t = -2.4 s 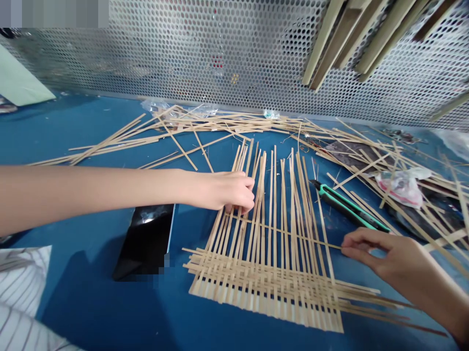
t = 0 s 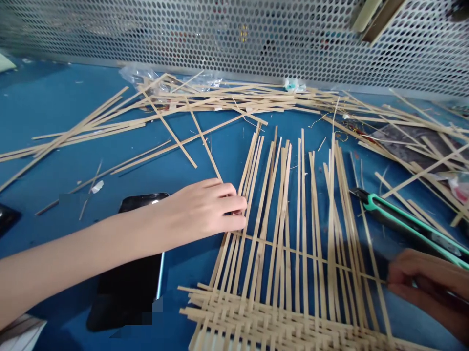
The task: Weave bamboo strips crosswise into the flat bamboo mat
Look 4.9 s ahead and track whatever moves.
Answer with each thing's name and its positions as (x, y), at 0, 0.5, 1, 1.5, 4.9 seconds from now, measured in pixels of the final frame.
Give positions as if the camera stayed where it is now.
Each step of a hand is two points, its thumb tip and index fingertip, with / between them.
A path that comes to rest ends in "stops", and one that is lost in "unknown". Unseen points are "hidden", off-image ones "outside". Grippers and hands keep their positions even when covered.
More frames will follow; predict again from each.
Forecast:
thin bamboo strip: (311, 257) (312, 259) (305, 254) (306, 254) (292, 241)
partly woven bamboo mat: (289, 300) (290, 305) (287, 302) (288, 302) (288, 312)
left hand: (232, 213)/(236, 225) (238, 213)/(236, 223) (232, 242)/(228, 229) (221, 260)/(228, 229) unknown

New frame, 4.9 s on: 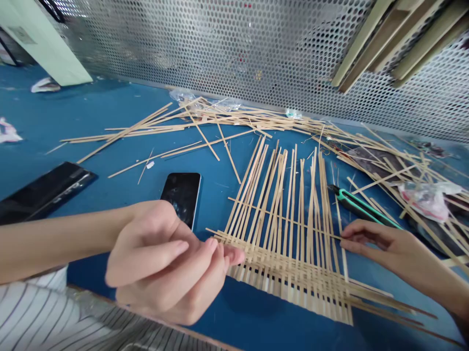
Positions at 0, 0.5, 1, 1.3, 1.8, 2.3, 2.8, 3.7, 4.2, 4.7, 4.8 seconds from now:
thin bamboo strip: (284, 218) (285, 218) (287, 219) (286, 218) (283, 225) (286, 226) (283, 231) (284, 239) stops
right hand: (338, 243)/(341, 239) (339, 243)/(341, 238) (339, 231)/(341, 226) (307, 232)/(307, 227) (304, 234)/(306, 234) (284, 239)/(288, 227) (288, 238)/(288, 230) (297, 243)/(291, 241) (279, 289)/(294, 240) (286, 282)/(291, 236) (295, 261)/(296, 232)

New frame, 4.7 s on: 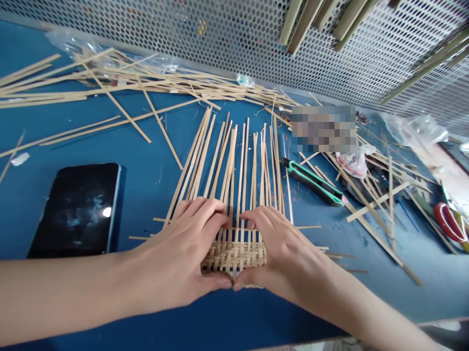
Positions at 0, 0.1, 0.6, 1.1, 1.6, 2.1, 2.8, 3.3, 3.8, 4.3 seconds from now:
partly woven bamboo mat: (233, 244) (232, 242) (231, 238) (230, 239) (230, 234) (230, 236) (229, 230) (228, 233) (230, 237) (230, 237)
left hand: (230, 277)/(227, 230) (231, 280)/(228, 229) (204, 211)/(198, 219) (214, 217)/(216, 222) (234, 208)/(235, 220) (239, 218)/(239, 218) (223, 195)/(225, 204) (211, 205)/(215, 213) (235, 204)/(237, 214) (234, 217)/(234, 225)
right hand: (237, 273)/(239, 224) (245, 249)/(243, 219) (249, 207)/(239, 219) (249, 195)/(237, 211) (271, 195)/(237, 198) (266, 197)/(248, 216) (261, 195)/(236, 204) (263, 195)/(239, 205) (259, 187)/(243, 197) (260, 184)/(244, 195)

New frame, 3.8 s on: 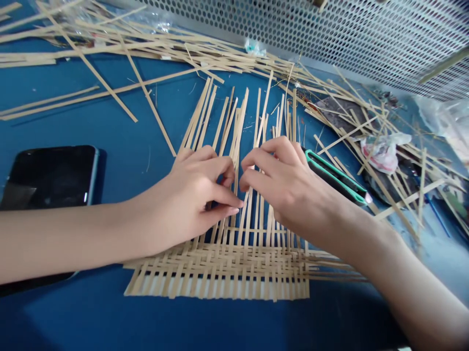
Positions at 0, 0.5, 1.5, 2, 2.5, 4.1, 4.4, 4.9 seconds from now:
left hand: (238, 201)/(240, 213) (236, 216)/(236, 226) (224, 249)/(239, 215) (226, 255)/(238, 221) (233, 258)/(233, 209) (202, 298)/(219, 229) (213, 287)/(220, 230) (212, 285)/(221, 232)
right hand: (269, 183)/(248, 193) (272, 179)/(250, 191) (268, 177)/(250, 190) (267, 178)/(249, 189) (264, 181)/(250, 190) (256, 294)/(279, 228) (252, 299)/(276, 234) (256, 292)/(274, 238)

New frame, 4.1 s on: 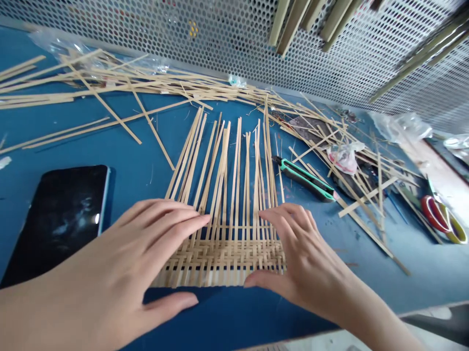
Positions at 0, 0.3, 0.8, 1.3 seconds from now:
thin bamboo strip: (232, 227) (233, 227) (232, 229) (219, 231)
partly woven bamboo mat: (226, 239) (227, 239) (226, 241) (215, 243)
left hand: (200, 280)/(212, 223) (209, 277)/(213, 226) (208, 275)/(214, 228) (181, 285)/(179, 211)
right hand: (245, 277)/(260, 221) (243, 286)/(258, 227) (247, 280)/(256, 230) (227, 304)/(247, 227)

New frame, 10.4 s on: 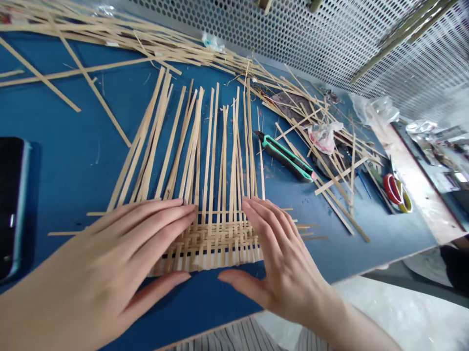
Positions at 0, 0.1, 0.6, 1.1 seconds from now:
right hand: (224, 275)/(244, 207) (215, 267)/(234, 202) (214, 258)/(231, 208) (214, 275)/(234, 205)

